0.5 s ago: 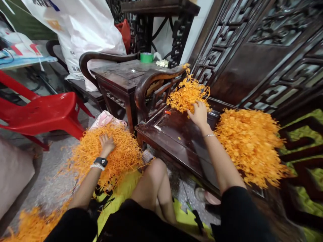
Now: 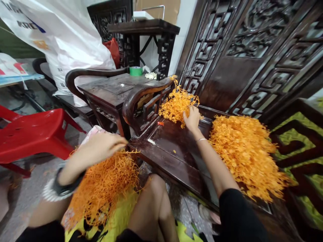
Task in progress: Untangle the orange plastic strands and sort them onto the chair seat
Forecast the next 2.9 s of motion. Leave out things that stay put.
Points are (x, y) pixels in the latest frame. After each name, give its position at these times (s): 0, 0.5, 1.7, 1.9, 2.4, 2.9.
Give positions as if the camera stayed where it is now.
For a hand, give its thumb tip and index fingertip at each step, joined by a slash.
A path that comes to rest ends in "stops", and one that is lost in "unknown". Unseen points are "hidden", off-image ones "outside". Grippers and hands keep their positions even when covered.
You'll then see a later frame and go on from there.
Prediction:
small orange plastic piece: hidden hidden (140, 145) (144, 152) (171, 194) (228, 179)
left hand: (125, 144)/(126, 146) (173, 120)/(171, 121) (143, 137)/(148, 140) (144, 143)/(151, 142) (166, 181)/(172, 187) (152, 200)/(154, 187)
right hand: (184, 111)/(186, 106) (176, 119)/(173, 109) (173, 113)/(174, 109) (163, 128)/(153, 143) (166, 204)/(171, 210) (225, 185)/(220, 180)

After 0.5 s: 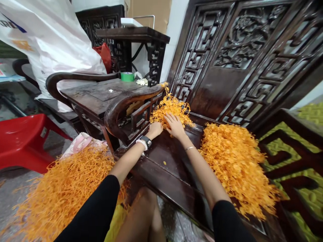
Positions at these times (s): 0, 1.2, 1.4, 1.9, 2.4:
small orange plastic piece: hidden (119, 162) (123, 171) (147, 235) (218, 201)
left hand: (163, 127)/(162, 129) (123, 152)/(130, 155) (122, 160)/(131, 159) (141, 217)/(149, 225) (137, 222)/(141, 205)
right hand: (167, 126)/(164, 116) (163, 120)/(164, 116) (146, 143)/(136, 157) outside (215, 209)/(209, 201)

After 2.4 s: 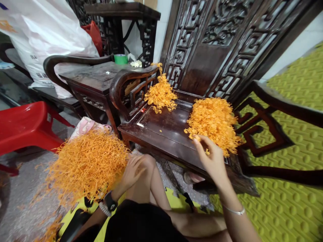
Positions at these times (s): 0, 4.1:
left hand: (144, 168)/(146, 160) (109, 159)/(121, 152)
right hand: (194, 141)/(192, 140) (152, 138)/(148, 134)

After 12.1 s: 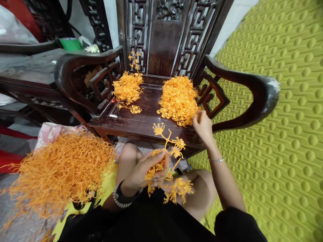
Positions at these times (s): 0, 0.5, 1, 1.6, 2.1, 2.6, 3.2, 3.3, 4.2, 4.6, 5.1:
branching bunch of orange plastic sprigs: (167, 168) (164, 161) (153, 168) (157, 157) (158, 155) (157, 162) (157, 172) (160, 174) (167, 155) (172, 167) (165, 175)
left hand: (163, 151)/(165, 167) (167, 146)/(167, 160) (152, 156)/(149, 174) (151, 139)/(159, 140) (156, 141)/(155, 145) unknown
right hand: (195, 116)/(195, 115) (174, 136)/(175, 150) (210, 101)/(204, 115) (189, 105)/(187, 108) (165, 136)/(167, 143) (216, 125)/(210, 110) (165, 145)/(167, 161) (169, 146)/(171, 164) (270, 125)/(242, 147) (308, 133)/(278, 166) unknown

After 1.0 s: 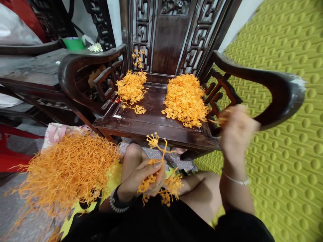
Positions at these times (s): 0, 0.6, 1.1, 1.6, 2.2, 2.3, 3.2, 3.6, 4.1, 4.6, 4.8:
branching bunch of orange plastic sprigs: (160, 176) (164, 163) (164, 160) (164, 168) (164, 179) (167, 180) (176, 163) (183, 178) (175, 186) (129, 165) (131, 159)
left hand: (159, 162)/(156, 182) (158, 144)/(165, 145) (163, 146)/(162, 150) unknown
right hand: (221, 103)/(214, 117) (196, 106)/(193, 109) (173, 141)/(174, 147) (232, 131)/(225, 115) (172, 150)/(174, 167) (177, 152)/(178, 171) (299, 134)/(262, 156) outside/(306, 179) unknown

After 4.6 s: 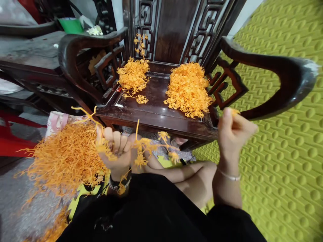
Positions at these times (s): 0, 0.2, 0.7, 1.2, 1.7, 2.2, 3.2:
branching bunch of orange plastic sprigs: (134, 147) (136, 140) (143, 126) (156, 133) (185, 170) (185, 177) (190, 191)
left hand: (98, 132)/(109, 148) (104, 120)/(112, 136) (111, 106)/(117, 114) (116, 120)/(122, 135) (148, 139)/(158, 128) (165, 153)/(164, 155) (148, 169)/(148, 169)
right hand: (222, 104)/(227, 122) (206, 91)/(207, 99) (198, 94)/(206, 96) (187, 115)/(180, 123) (179, 126)/(176, 140) (191, 134)/(185, 144) (203, 164)/(206, 179)

